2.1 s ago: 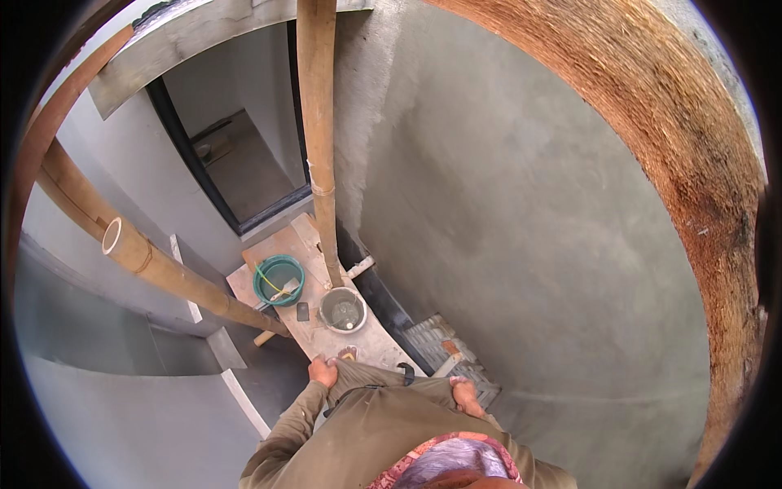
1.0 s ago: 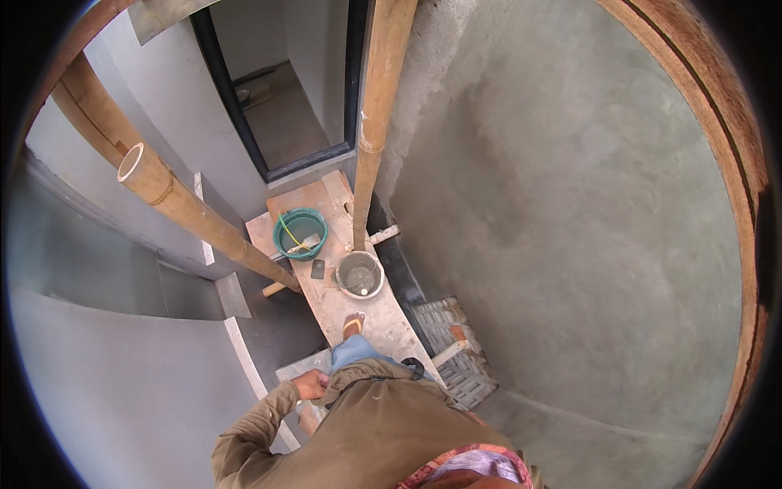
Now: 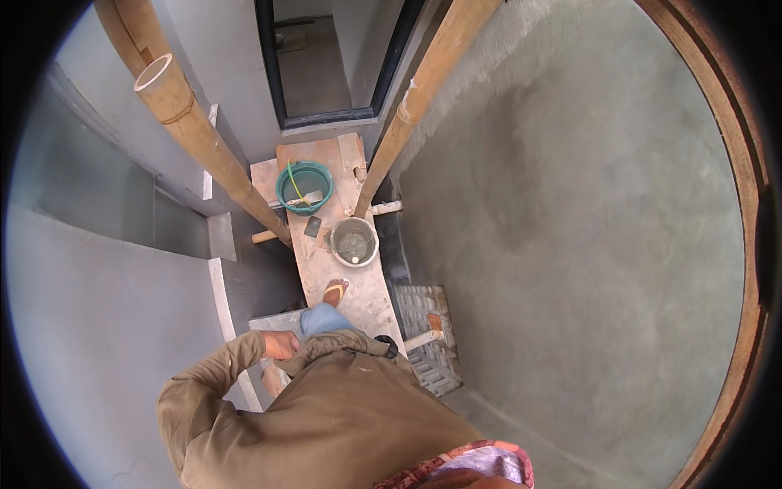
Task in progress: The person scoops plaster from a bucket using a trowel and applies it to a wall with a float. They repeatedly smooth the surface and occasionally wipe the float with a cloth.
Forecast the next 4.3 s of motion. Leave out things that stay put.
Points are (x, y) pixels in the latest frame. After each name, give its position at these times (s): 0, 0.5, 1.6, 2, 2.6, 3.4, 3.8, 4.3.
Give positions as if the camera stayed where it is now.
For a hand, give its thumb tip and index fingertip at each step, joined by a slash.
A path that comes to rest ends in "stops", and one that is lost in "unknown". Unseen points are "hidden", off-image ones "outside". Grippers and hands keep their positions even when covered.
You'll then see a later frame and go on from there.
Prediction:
left hand: (299, 363)/(299, 364) (363, 323)/(365, 326) (382, 334)/(382, 334) (380, 326)/(386, 321) (376, 337)/(381, 334) (396, 329)/(399, 329) (393, 322)/(394, 322) (395, 319)/(395, 320)
right hand: (432, 405)/(430, 411) (415, 366)/(413, 371) (403, 361)/(403, 356) (400, 351)/(402, 344) (395, 359)/(398, 354) (399, 360)/(403, 356) (400, 348)/(406, 345) (396, 345)/(405, 344)

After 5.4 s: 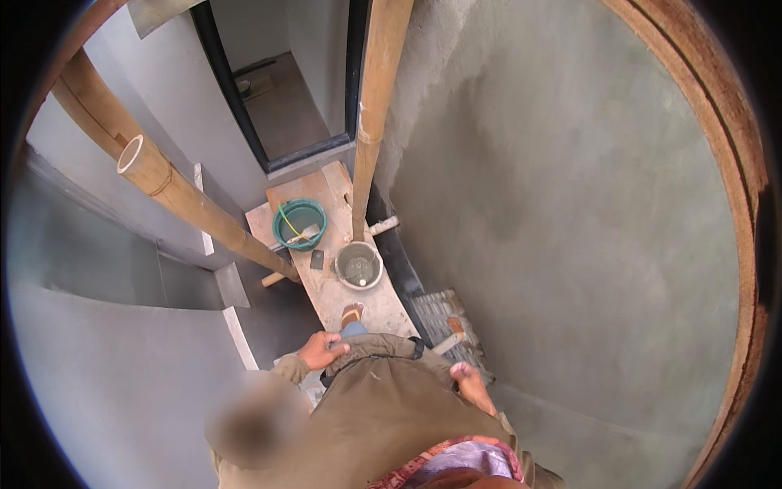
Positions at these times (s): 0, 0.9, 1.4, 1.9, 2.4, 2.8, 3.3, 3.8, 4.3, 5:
left hand: (342, 340)/(338, 344) (315, 382)/(322, 383) (316, 420)/(315, 429) (333, 436)/(334, 435) (325, 441)/(328, 440) (326, 427)/(325, 429) (337, 434)/(339, 430) (330, 447)/(330, 443) (344, 382)/(343, 378) (373, 374)/(368, 371)
right hand: (452, 370)/(449, 374) (460, 418)/(454, 423) (460, 442)/(457, 445) (466, 439)/(466, 442) (469, 429)/(465, 432) (453, 411)/(450, 412) (472, 420)/(468, 416) (452, 424)/(447, 420) (458, 397)/(453, 396) (448, 396)/(446, 394)

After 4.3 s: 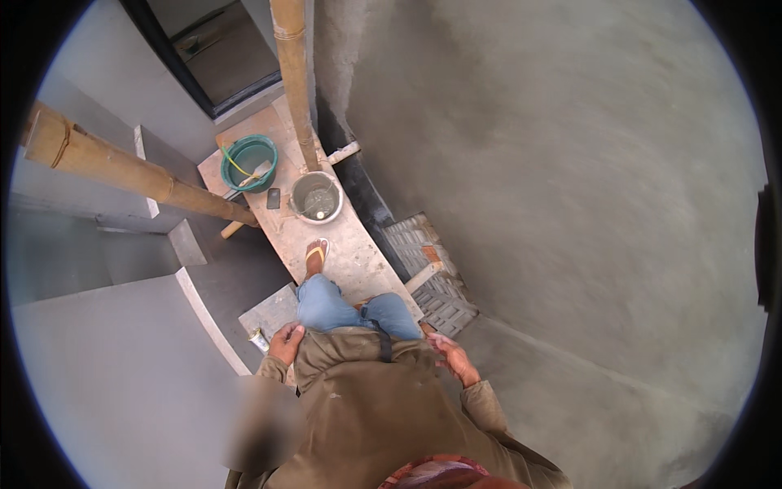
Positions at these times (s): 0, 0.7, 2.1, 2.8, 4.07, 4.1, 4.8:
left hand: (304, 333)/(304, 328) (332, 321)/(327, 318) (277, 300)/(282, 299) (302, 304)/(304, 298) (361, 328)/(359, 331) (358, 327)/(357, 329) (333, 197)/(330, 190)
right hand: (436, 341)/(431, 339) (424, 340)/(423, 338) (349, 335)/(347, 335) (360, 321)/(367, 327) (401, 316)/(410, 323) (399, 314)/(408, 320) (349, 223)/(350, 217)

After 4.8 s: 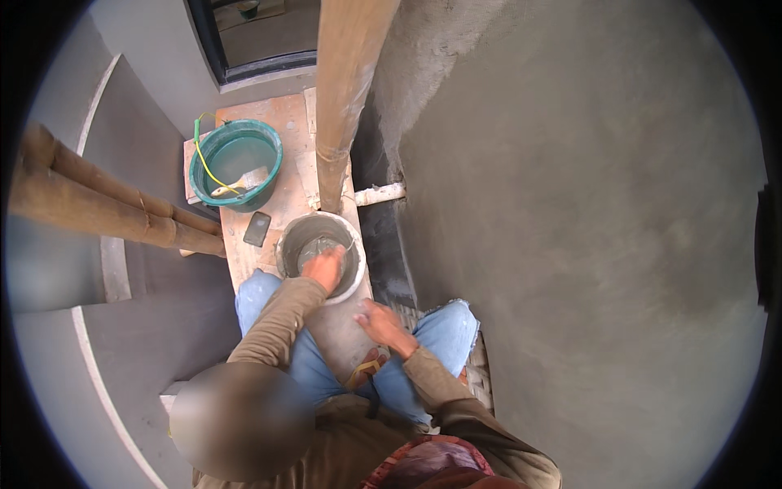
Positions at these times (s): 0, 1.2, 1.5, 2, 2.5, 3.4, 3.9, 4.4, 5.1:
pointed trowel with wooden handle: (320, 253) (335, 275) (327, 281) (322, 276) (323, 274) (330, 273) (335, 278) (334, 265) (350, 295)
rectangular metal plastering float: (222, 472) (222, 472) (222, 472) (222, 472) (236, 477) (217, 486) (174, 429) (211, 329) (271, 220)
left hand: (342, 265)/(341, 251) (257, 244)/(251, 242) (257, 254)/(259, 254) (234, 360)/(227, 354) outside/(245, 479) (232, 486)/(216, 474) (183, 437)/(174, 423) (198, 325)/(208, 305) (276, 215)/(278, 208)
right hand: (357, 316)/(361, 304) (367, 302)/(366, 284) (357, 301)/(354, 283) (334, 271)/(333, 262) (332, 265)/(332, 256) (337, 271)/(338, 261) (342, 281)/(340, 270) (353, 279)/(354, 267) (365, 328)/(361, 314)

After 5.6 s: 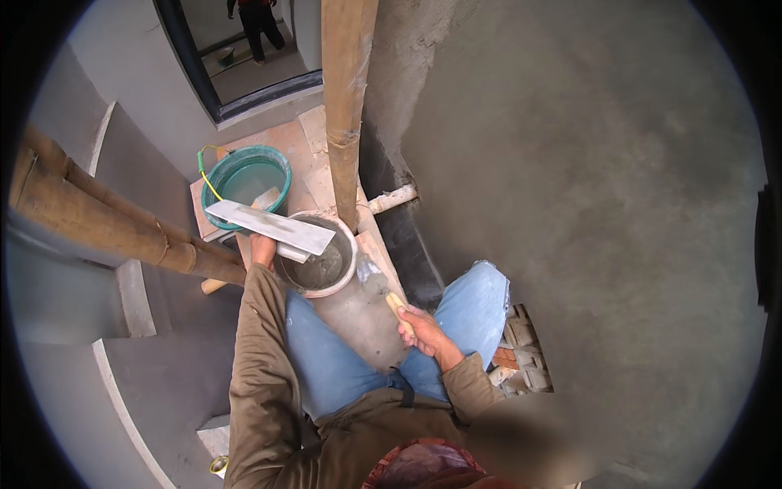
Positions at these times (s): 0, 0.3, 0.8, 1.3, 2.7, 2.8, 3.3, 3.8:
pointed trowel with wooden handle: (385, 291) (383, 284) (393, 266) (376, 274) (369, 301) (371, 304) (375, 271) (354, 264)
rectangular metal plastering float: (271, 229) (272, 238) (313, 263) (316, 292) (292, 306) (288, 307) (280, 303) (262, 319)
left hand: (269, 220)/(272, 221) (277, 237)/(271, 235) (319, 267)/(317, 254) (315, 281)/(335, 270) (286, 297)/(306, 285) (280, 296)/(298, 282) (264, 288)/(279, 271) (258, 308)/(271, 292)
right hand: (399, 312)/(397, 313) (396, 310)/(393, 309) (399, 314)/(397, 295) (387, 305)/(388, 283) (393, 304)/(384, 314) (395, 309)/(390, 320) (387, 305)/(390, 290) (360, 281)/(363, 266)

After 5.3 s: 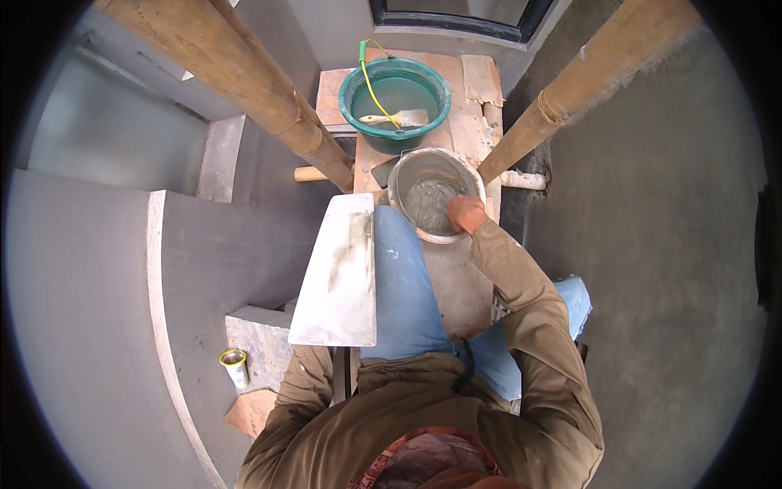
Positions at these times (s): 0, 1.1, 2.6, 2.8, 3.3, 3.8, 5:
pointed trowel with wooden handle: (447, 211) (442, 201) (431, 209) (436, 216) (477, 216) (445, 197) (476, 210)
rectangular metal plastering float: (338, 271) (328, 270) (332, 261) (338, 260) (372, 235) (350, 254) (367, 242)
left hand: (339, 263)/(354, 250) (333, 260)/(347, 249) (334, 252)/(349, 242) (338, 251)/(353, 242) (367, 228)/(384, 218) (349, 243)/(366, 232) (363, 234)/(380, 224)
right hand: (456, 214)/(456, 212) (450, 212)/(449, 207) (440, 222)/(440, 219) (447, 222)/(452, 225) (489, 235)/(483, 235) (454, 205)/(453, 206) (492, 234)/(487, 228)

